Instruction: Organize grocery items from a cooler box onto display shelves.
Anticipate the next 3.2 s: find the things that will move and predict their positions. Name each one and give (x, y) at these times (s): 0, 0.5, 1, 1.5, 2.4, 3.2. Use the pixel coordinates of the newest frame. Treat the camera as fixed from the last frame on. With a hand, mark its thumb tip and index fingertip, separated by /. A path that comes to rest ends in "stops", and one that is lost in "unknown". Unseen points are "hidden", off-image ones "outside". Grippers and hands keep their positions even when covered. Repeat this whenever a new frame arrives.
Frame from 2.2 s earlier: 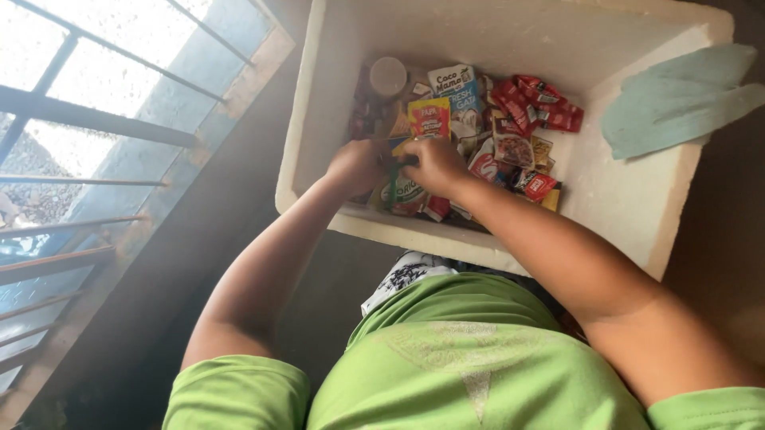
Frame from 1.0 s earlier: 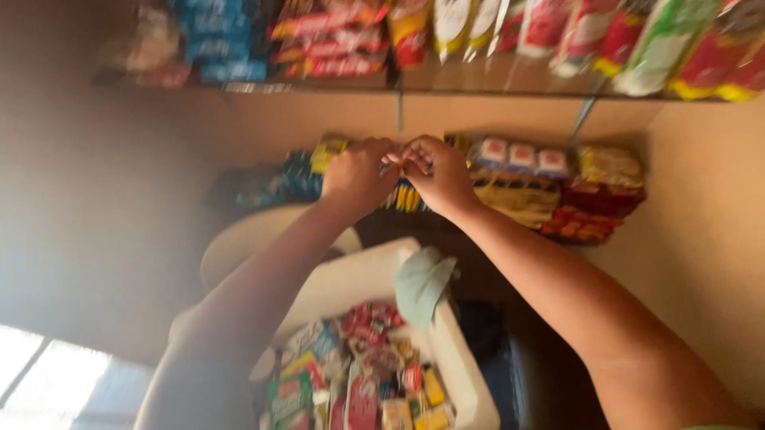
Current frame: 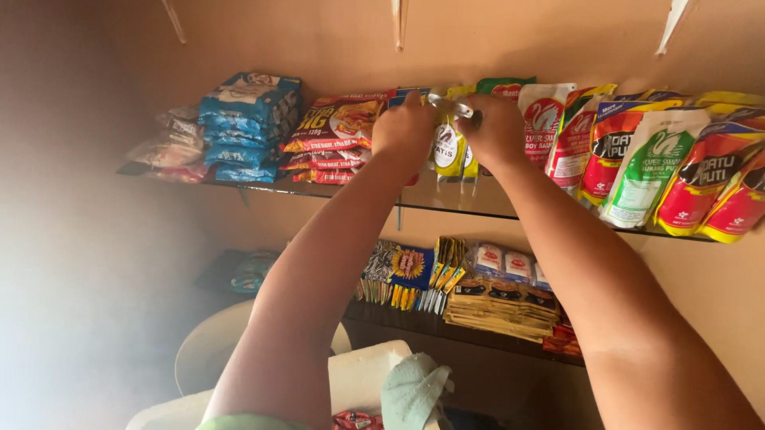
bunch of yellow patis and sauce pouches: (449, 143) (430, 215) (314, 369) outside (275, 418) (275, 418)
left hand: (424, 123)/(427, 121) (397, 189)/(409, 185) (254, 372)/(262, 360) outside (278, 406)/(279, 401) (416, 204)/(419, 179)
right hand: (456, 124)/(461, 103) (454, 181)/(475, 181) (320, 356)/(333, 350) outside (277, 399)/(277, 391) (437, 192)/(438, 182)

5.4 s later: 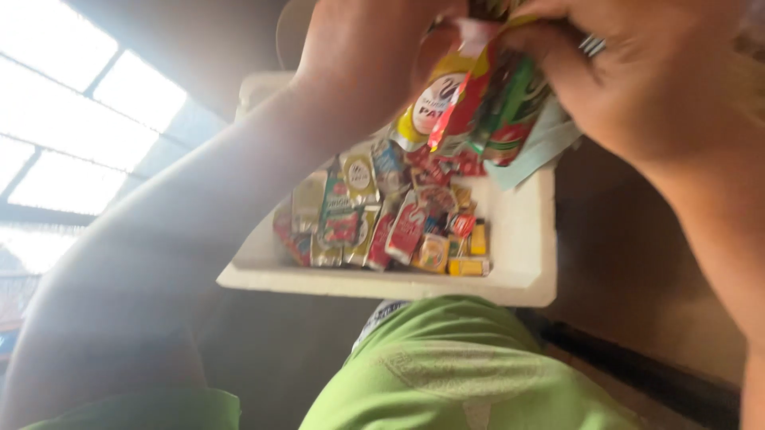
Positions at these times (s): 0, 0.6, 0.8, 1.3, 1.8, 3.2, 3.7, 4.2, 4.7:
bunch of patis, ketchup and tomato sauce pouches: (466, 98) (369, 165) (397, 186) (420, 211) (439, 191) stops
left hand: (456, 34)/(451, 25) (344, 178)/(339, 178) (381, 199)/(381, 197) (418, 212)/(416, 207) (418, 200)/(420, 195) unknown

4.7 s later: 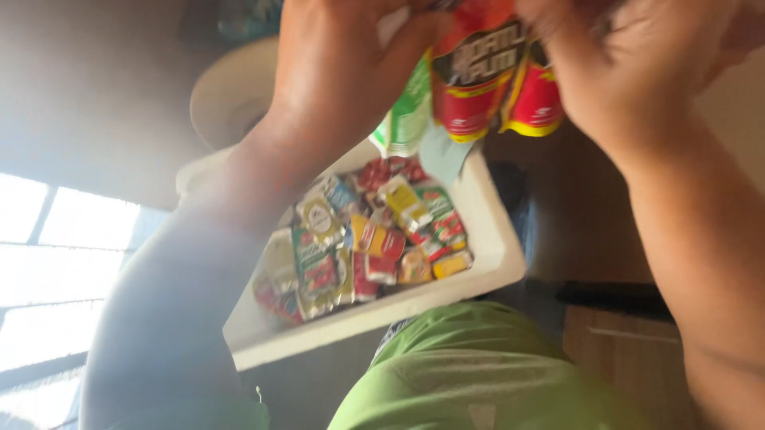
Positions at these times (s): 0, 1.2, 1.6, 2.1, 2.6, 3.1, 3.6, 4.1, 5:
bunch of white-green vinegar and red soy sauce pouches: (472, 74) (396, 210) (395, 218) stops
left hand: (440, 25)/(421, 15) (389, 214)/(379, 193) (404, 192)/(404, 186) (463, 62)/(468, 46) outside outside outside outside (354, 234)/(355, 231)
right hand: (551, 30)/(552, 20) (414, 216)/(410, 196) (400, 188)/(398, 181) (469, 51)/(469, 39) outside outside outside outside (399, 231)/(395, 225)

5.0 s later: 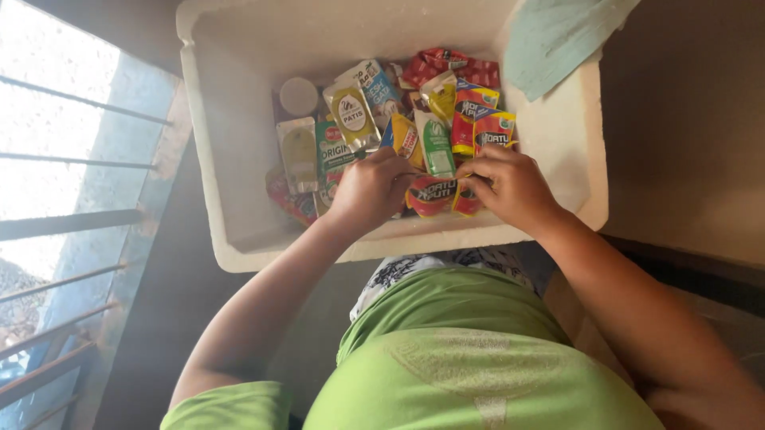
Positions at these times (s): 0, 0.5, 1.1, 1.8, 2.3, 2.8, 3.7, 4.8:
bunch of three red Datu Puti pouches: (433, 193) (436, 177) (443, 148) (416, 132) stops
left hand: (411, 177)/(412, 173) (427, 152)/(430, 142) (425, 178)/(437, 146) (522, 69)/(532, 54) outside unknown
right hand: (464, 183)/(461, 175) (467, 166)/(467, 152) (456, 207)/(443, 181) (509, 95)/(513, 83) unknown

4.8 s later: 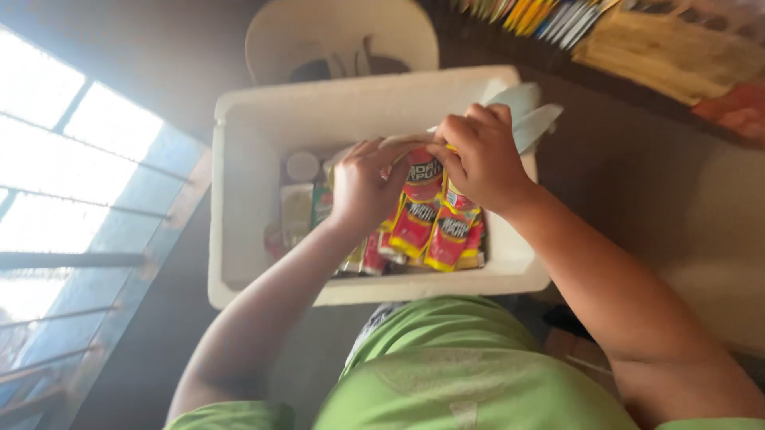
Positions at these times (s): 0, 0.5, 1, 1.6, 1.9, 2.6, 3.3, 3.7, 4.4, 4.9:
bunch of Silver Swan and Datu Puti soy sauce pouches: (422, 173) (386, 210) (388, 180) (425, 176) stops
left hand: (407, 161)/(420, 136) (383, 214)/(387, 201) (390, 262)/(396, 221) (385, 223)/(395, 199) (436, 169)/(442, 155) outside outside outside outside (514, 13)/outside
right hand: (429, 150)/(441, 143) (393, 205)/(401, 199) (420, 248)/(413, 196) (413, 238)/(408, 217) (443, 166)/(440, 154) outside outside outside outside outside

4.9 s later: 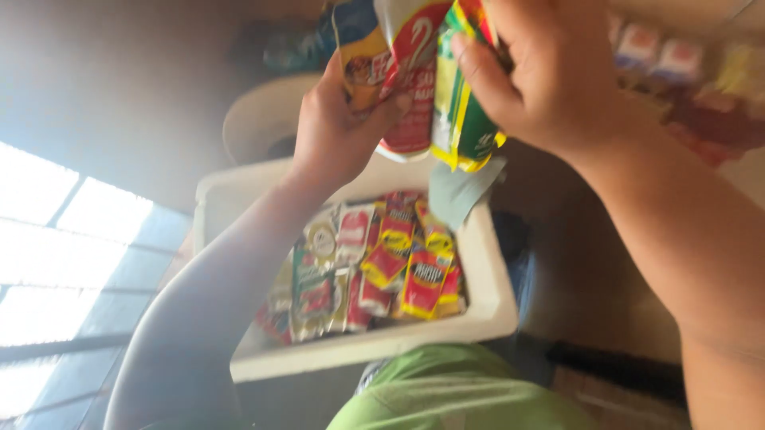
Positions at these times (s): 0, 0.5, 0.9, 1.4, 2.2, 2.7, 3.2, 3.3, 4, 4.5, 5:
yellow and blue Mang Tomas pouch: (362, 62) (324, 248) (312, 242) (319, 260) (319, 260) (319, 260) (319, 260) (319, 260) (319, 260) hidden hidden
bunch of soy sauce and dark green vinegar pouches: (445, 86) (369, 268) (357, 269) (372, 273) stops
stack of red Xtra Big noodle packs: outside outside outside outside outside outside outside outside outside (284, 189) (284, 230)
left hand: (406, 102)/(375, 57) (355, 267)/(348, 253) (358, 282)/(337, 237) (363, 288)/(343, 243) (382, 57)/outside outside outside outside outside (283, 222)/(290, 195) (280, 255)/(290, 250)
right hand: (462, 43)/(498, 46) (367, 252)/(373, 242) (367, 270)/(352, 236) (396, 299)/(381, 266) (434, 57)/outside outside outside outside outside (348, 216)/(353, 191) (326, 248)/(332, 228)

